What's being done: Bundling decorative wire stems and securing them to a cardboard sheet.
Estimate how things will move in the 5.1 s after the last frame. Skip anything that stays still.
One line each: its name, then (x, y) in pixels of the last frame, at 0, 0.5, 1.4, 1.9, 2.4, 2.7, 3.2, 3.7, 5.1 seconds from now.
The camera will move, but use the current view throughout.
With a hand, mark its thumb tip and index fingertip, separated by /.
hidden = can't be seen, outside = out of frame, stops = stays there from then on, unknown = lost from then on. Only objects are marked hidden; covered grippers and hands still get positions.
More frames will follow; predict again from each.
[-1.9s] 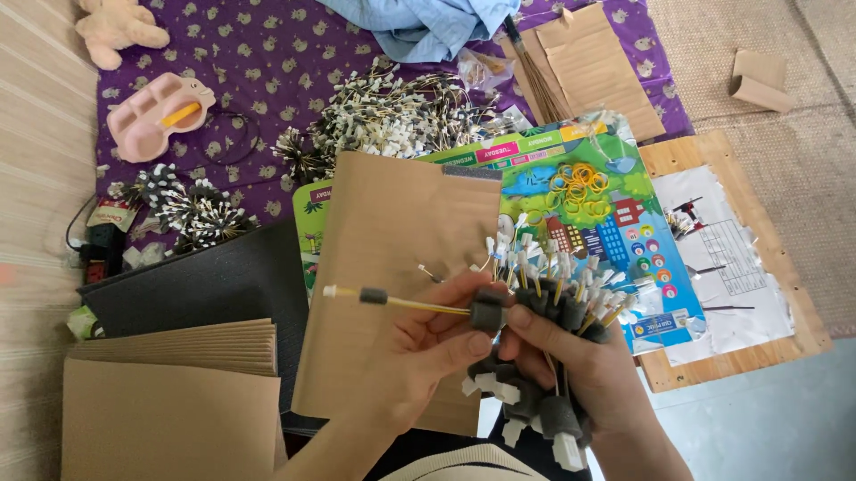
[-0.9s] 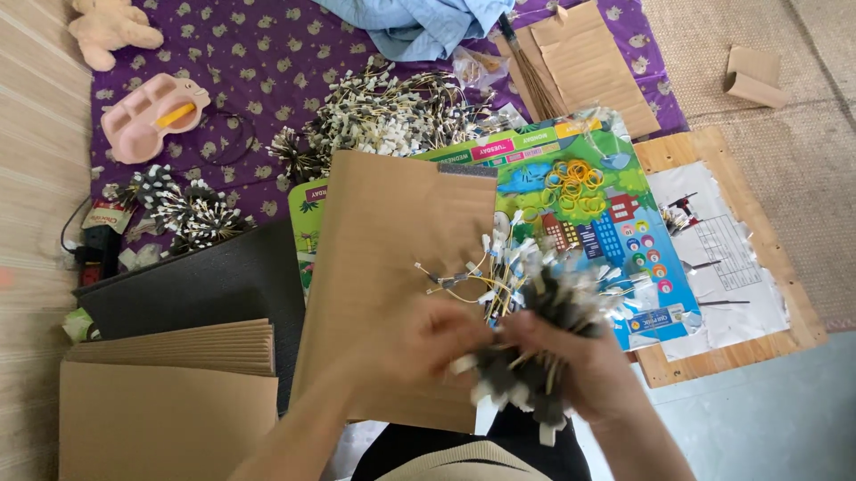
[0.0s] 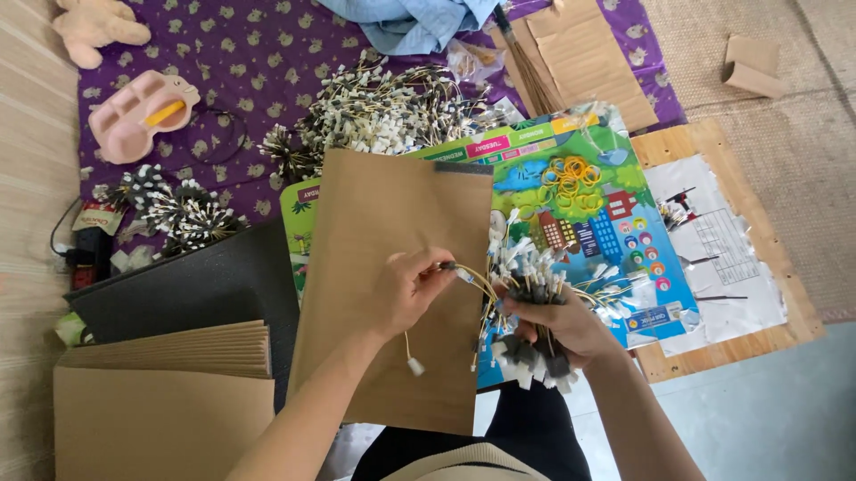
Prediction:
bundle of foam-wrapped wires: (535, 321) (482, 300) (456, 254) (517, 284) (523, 313) (519, 314) (520, 317) (529, 327) (547, 343)
yellow wire with white connectors: (471, 273) (427, 271) (439, 250) (446, 236) (449, 251) (450, 246) (447, 240) (446, 231) (432, 312)
dark gray foam strip: (463, 167) (465, 166) (458, 204) (449, 251) (476, 284) (468, 278) (446, 306) (449, 276) (490, 321)
left hand: (455, 272)/(455, 265) (446, 176)/(434, 177) (505, 89)/(520, 117) (440, 268)/(445, 197) (475, 274)/(465, 225) (467, 268)/(456, 232) (477, 260)/(453, 292) (448, 291)/(459, 270) (479, 333)/(488, 308)
right hand: (503, 306)/(509, 304) (448, 290)/(454, 241) (427, 250)/(444, 203) (493, 254)/(494, 256) (501, 269)/(495, 272) (489, 279)/(487, 275) (479, 299)/(489, 279) (506, 273)/(496, 283) (508, 297)/(521, 321)

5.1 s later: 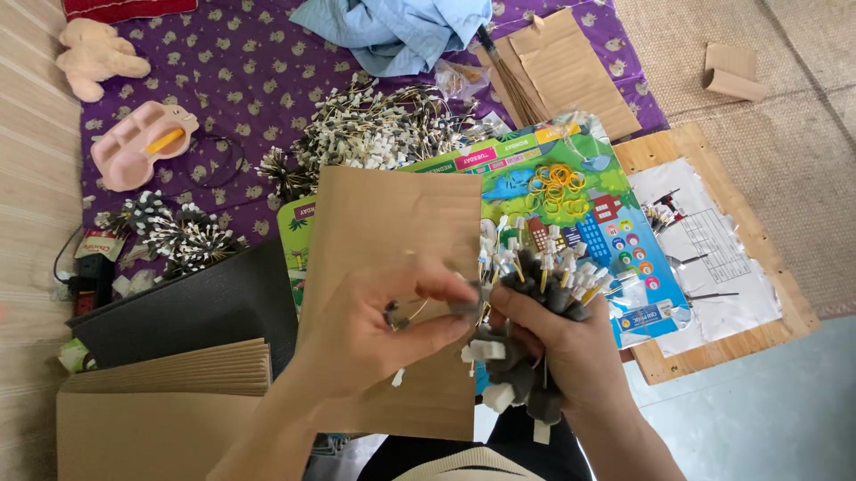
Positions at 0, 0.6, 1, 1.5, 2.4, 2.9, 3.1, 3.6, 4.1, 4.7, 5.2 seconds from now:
bundle of foam-wrapped wires: (532, 334) (534, 335) (531, 337) (523, 342) (530, 343) (531, 343) (528, 348) (511, 345) (495, 347) (483, 380) (470, 369)
yellow wire with white connectors: (421, 309) (436, 262) (417, 280) (400, 292) (409, 314) (419, 309) (410, 299) hidden hidden hidden hidden
dark gray foam strip: (468, 305) (477, 281) (468, 292) (454, 307) (476, 310) (480, 309) (469, 308) hidden hidden hidden hidden
left hand: (463, 323)/(471, 299) (445, 317)/(475, 305) (460, 322)/(465, 243) (442, 283)/(458, 249) (484, 327)/(463, 259) (450, 330)/(441, 251) (382, 308)/(399, 291) (502, 317)/(459, 351) (467, 312)/(470, 319) (522, 328)/(523, 339) (474, 257)/(474, 279)
right hand: (493, 292)/(507, 315) (510, 290)/(493, 284) (498, 307)/(496, 302) (479, 327)/(484, 303) (504, 300)/(498, 301) (508, 304)/(506, 317) (496, 305)/(496, 310) (497, 314)/(501, 287) (465, 335)/(464, 334) (456, 375)/(484, 285) (446, 385)/(440, 365)

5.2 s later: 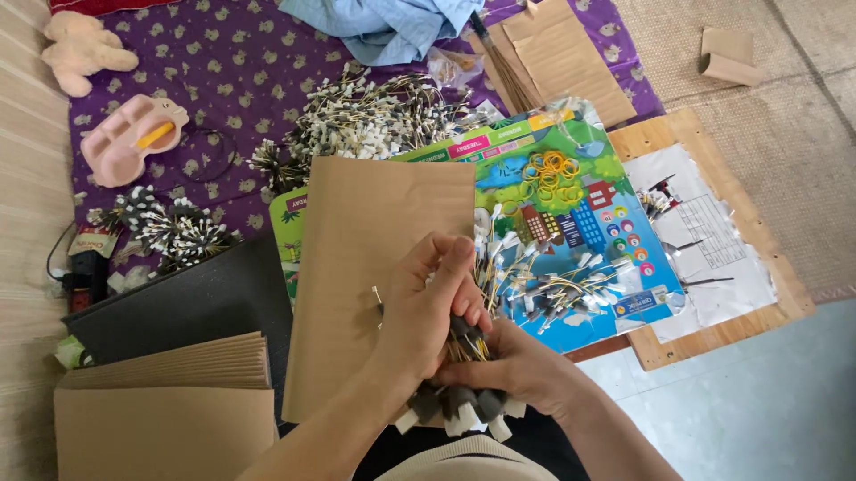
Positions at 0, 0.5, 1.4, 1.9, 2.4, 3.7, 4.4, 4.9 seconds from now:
bundle of foam-wrapped wires: (465, 358) (463, 351) (592, 265) (564, 264) (511, 321) (504, 351) (504, 316) (527, 286)
yellow rubber band: hidden hidden (525, 192) (545, 240) (488, 316) (489, 350) (467, 329) hidden
left hand: (468, 245)/(468, 267) (453, 238)/(457, 259) (522, 182)/(516, 192) (552, 237)/(539, 244) (474, 308)/(469, 317) (444, 351)/(405, 346) (412, 356)/(398, 371) (437, 280)/(424, 279)
right hand: (442, 374)/(436, 355) (448, 375)/(454, 385) (591, 267)/(568, 274) (564, 272)/(548, 277) (520, 330)/(492, 318) (513, 365)/(488, 370) (514, 324)/(486, 320) (544, 334)/(552, 323)

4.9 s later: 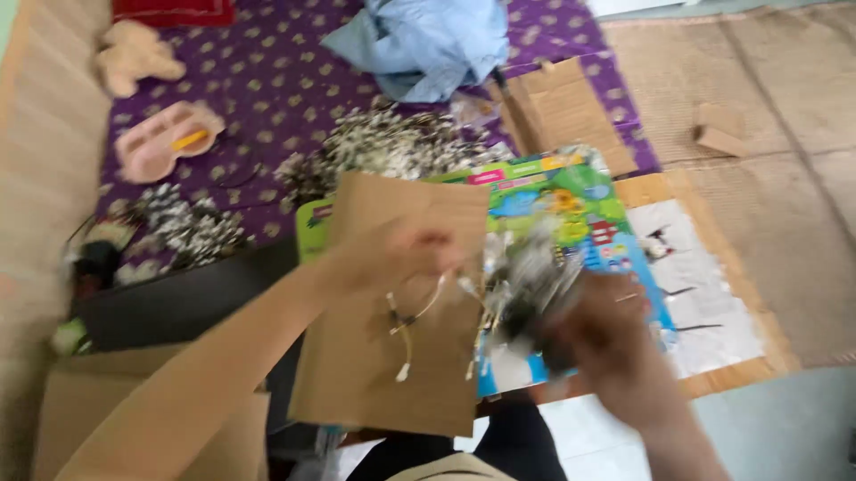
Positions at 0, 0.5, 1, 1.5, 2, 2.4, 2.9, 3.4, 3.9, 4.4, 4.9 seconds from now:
bundle of foam-wrapped wires: (532, 297) (510, 290) (474, 301) (485, 305) (726, 326) (662, 306) hidden hidden hidden hidden hidden
brown sheet with black foam side: (396, 302) (396, 302) (396, 302) (396, 302) (396, 302) (396, 302) (396, 302) (396, 302) (386, 296) (369, 158) (348, 331)
pair of yellow wires with white connectors: (401, 322) (401, 322) (401, 322) (401, 322) (401, 322) (401, 322) (404, 322) (464, 349) (489, 332) (483, 309) (464, 310)
left hand: (460, 274)/(448, 272) (436, 220)/(438, 232) (424, 275)/(382, 240) (461, 277)/(437, 245) (383, 346)/(386, 342) (381, 357)/(383, 354) (413, 324)/(393, 324) (426, 331)/(425, 321) (331, 301)/(325, 299) (256, 269)/(280, 264) (237, 301)/(244, 277)
right hand: (546, 341)/(553, 332) (516, 315)/(519, 329) (477, 305)/(468, 321) (488, 310)/(484, 330) (717, 331)/(723, 332) (662, 312)/(670, 312) (695, 272)/(699, 268) (471, 317)/(461, 327) (486, 311)/(480, 301) (507, 276)/(490, 267) (455, 283)/(444, 280)

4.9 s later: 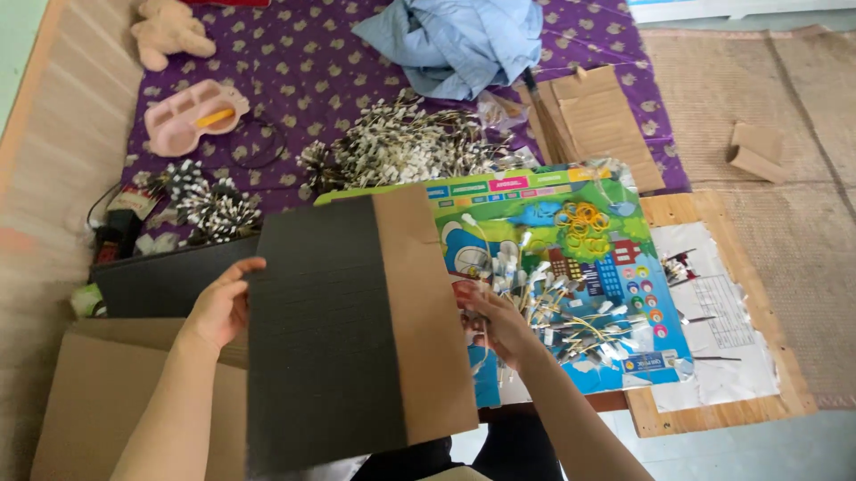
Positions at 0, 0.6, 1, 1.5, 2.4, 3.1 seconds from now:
brown sheet with black foam side: (358, 327) (373, 319) (406, 307) stops
pair of yellow wires with white connectors: (479, 321) (498, 313) (515, 292) (475, 298) (478, 334) (435, 341)
left hand: (251, 287)/(260, 263) (313, 280)/(292, 262) (361, 272)/(343, 246) (465, 271)/(474, 275) (341, 420)/(344, 405) (358, 404)/(357, 395)
right hand: (471, 291)/(460, 287) (493, 293)/(488, 293) (519, 284)/(519, 274) (492, 313)/(491, 286) (504, 323)/(493, 320) (438, 332)/(431, 330)

